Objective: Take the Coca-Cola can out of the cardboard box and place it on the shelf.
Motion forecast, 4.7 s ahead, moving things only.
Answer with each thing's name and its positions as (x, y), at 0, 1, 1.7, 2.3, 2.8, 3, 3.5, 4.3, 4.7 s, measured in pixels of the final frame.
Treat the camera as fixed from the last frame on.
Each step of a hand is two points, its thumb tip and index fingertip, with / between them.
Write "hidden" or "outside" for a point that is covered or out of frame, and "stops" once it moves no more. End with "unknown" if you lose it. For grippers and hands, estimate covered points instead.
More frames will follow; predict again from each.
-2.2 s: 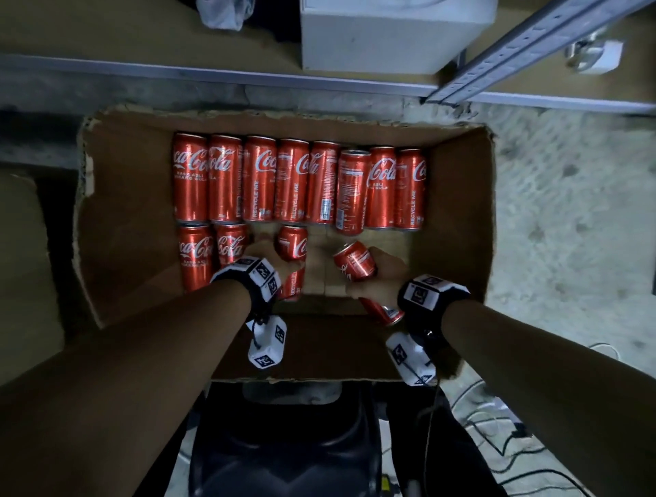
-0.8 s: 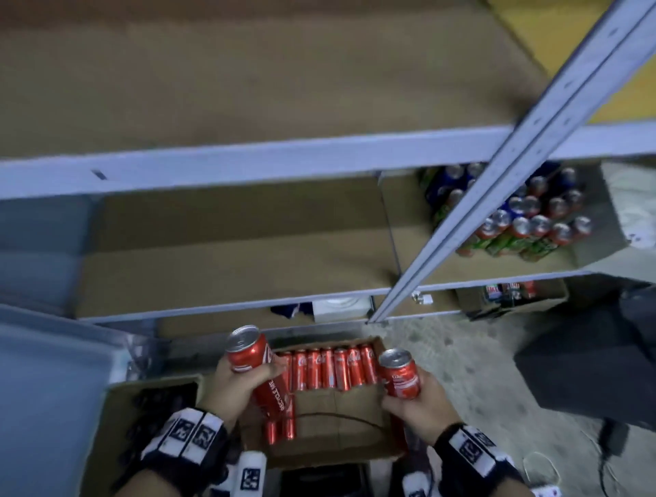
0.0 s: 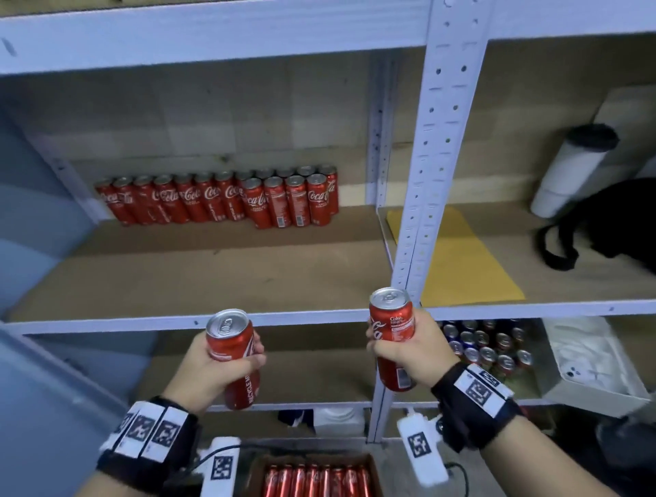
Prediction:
red Coca-Cola can: (235, 359) (134, 224) (182, 237) (208, 213) (217, 204) stops
red Coca-Cola can: (394, 339) (233, 222) (227, 236) (235, 213) (238, 204) stops
left hand: (266, 366)/(258, 342) (149, 223)/(141, 210) (194, 246)/(183, 229) (214, 235)/(201, 218) (225, 224)/(208, 209) (224, 222)/(211, 209) (217, 225)/(210, 210) (244, 292)/(226, 272) (234, 343)/(214, 342)
right hand: (369, 349)/(372, 332) (213, 219)/(231, 207) (208, 241)/(232, 231) (224, 227)/(242, 216) (230, 217)/(245, 215) (232, 220)/(239, 220) (239, 224)/(249, 220) (299, 266)/(309, 242) (302, 331)/(304, 303)

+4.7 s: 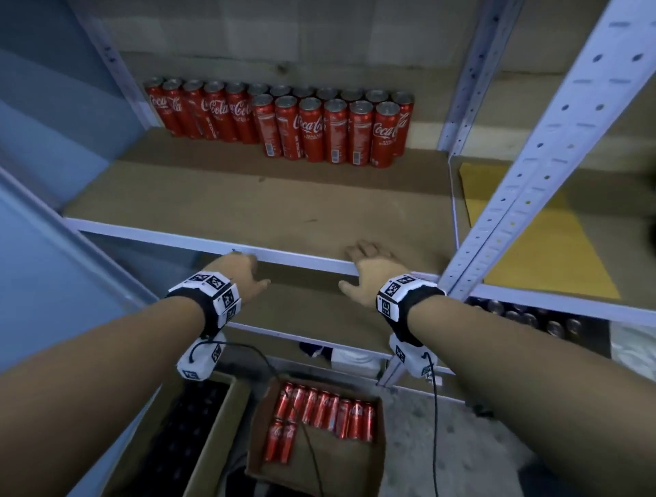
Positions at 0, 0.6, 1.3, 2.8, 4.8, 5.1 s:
red Coca-Cola can: (273, 441) (273, 441) (273, 441) (274, 434) (269, 388) (239, 344)
red Coca-Cola can: (287, 444) (287, 444) (287, 444) (292, 443) (353, 411) (361, 387)
left hand: (269, 280)/(249, 274) (266, 416)/(255, 412) (267, 454)/(264, 447) (285, 436)/(274, 433) (283, 401)/(280, 384) (254, 360)/(252, 341)
right hand: (341, 282)/(347, 252) (327, 434)/(345, 401) (324, 468)/(338, 451) (285, 443)/(296, 436) (343, 420)/(351, 407) (349, 397)/(360, 385)

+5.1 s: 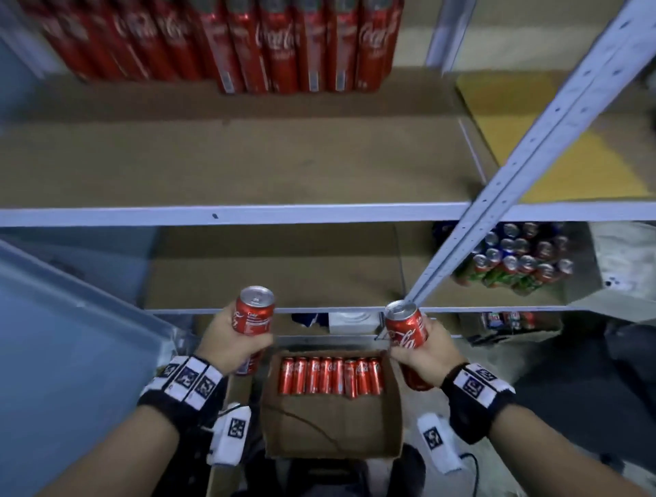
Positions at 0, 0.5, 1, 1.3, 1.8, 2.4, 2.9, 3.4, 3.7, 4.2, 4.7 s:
red Coca-Cola can: (251, 328) (256, 237) (61, 14) outside (118, 58) (146, 77) (160, 55) stops
red Coca-Cola can: (409, 343) (507, 205) (302, 1) outside (169, 60) (183, 65) (184, 48) (187, 49) (186, 49) (192, 54) (192, 54)
left hand: (274, 342)/(265, 321) (297, 250)/(275, 224) outside outside (134, 57)/(105, 28) (154, 103)/(139, 74) (171, 82)/(149, 62) (170, 80)/(154, 69) (174, 80)/(158, 69) (175, 78)/(157, 74) (167, 86)/(160, 95)
right hand: (389, 357)/(397, 342) (440, 227)/(458, 208) outside outside (139, 56)/(188, 37) (182, 97)/(206, 86) (182, 75)/(205, 74) (184, 75)/(205, 80) (183, 75)/(207, 82) (191, 74)/(212, 85) (181, 84)/(212, 92)

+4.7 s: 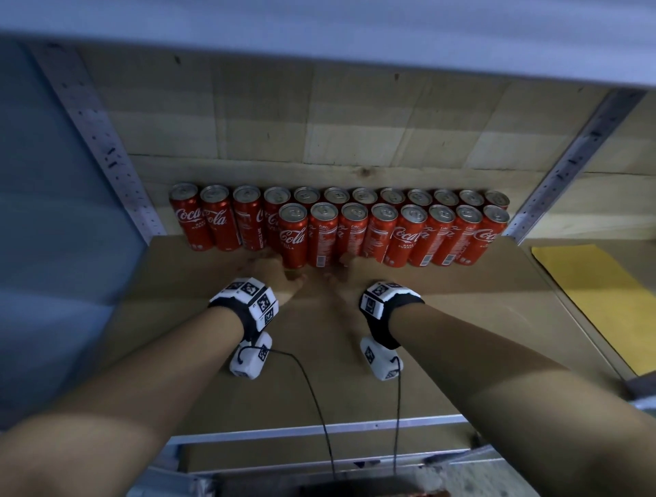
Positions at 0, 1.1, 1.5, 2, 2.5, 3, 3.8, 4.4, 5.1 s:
left hand: (310, 275)/(287, 272) (502, 476)/(460, 424) outside outside outside outside outside outside outside
right hand: (322, 272)/(338, 270) (584, 443)/(559, 394) outside outside outside outside outside outside outside

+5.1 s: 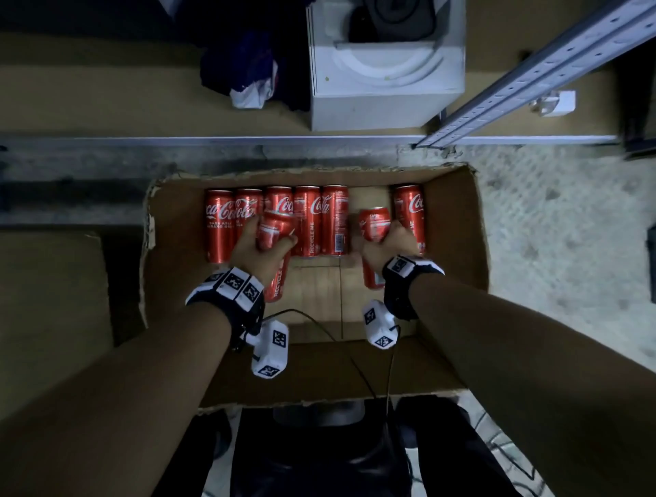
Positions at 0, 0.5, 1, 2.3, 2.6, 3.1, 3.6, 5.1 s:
red Coca-Cola can: (274, 255) (191, 371) hidden hidden hidden hidden hidden hidden
red Coca-Cola can: (375, 247) (463, 322) hidden hidden hidden hidden hidden hidden
left hand: (295, 236)/(280, 215) (253, 360)/(225, 334) unknown
right hand: (352, 238)/(375, 235) (417, 326)/(446, 302) unknown

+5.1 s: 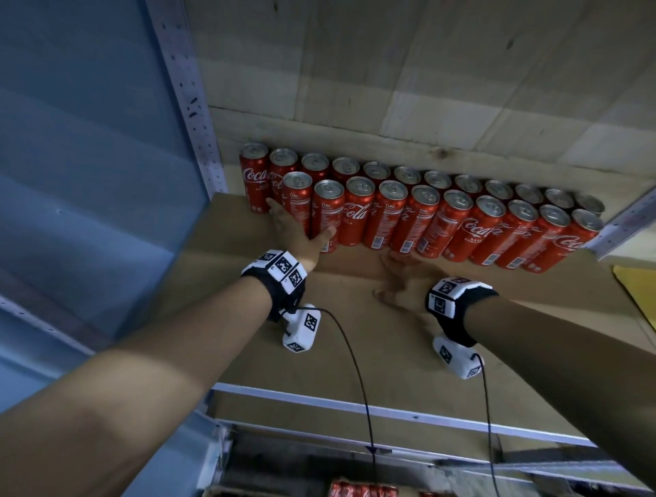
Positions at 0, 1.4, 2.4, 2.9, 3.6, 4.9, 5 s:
left hand: (332, 226)/(265, 202) (338, 221)/(274, 197) (433, 385)/(395, 330) outside outside outside/(381, 493) outside/(382, 490)
right hand: (375, 290)/(386, 250) (353, 245)/(367, 218) (541, 402)/(533, 349) outside outside outside outside

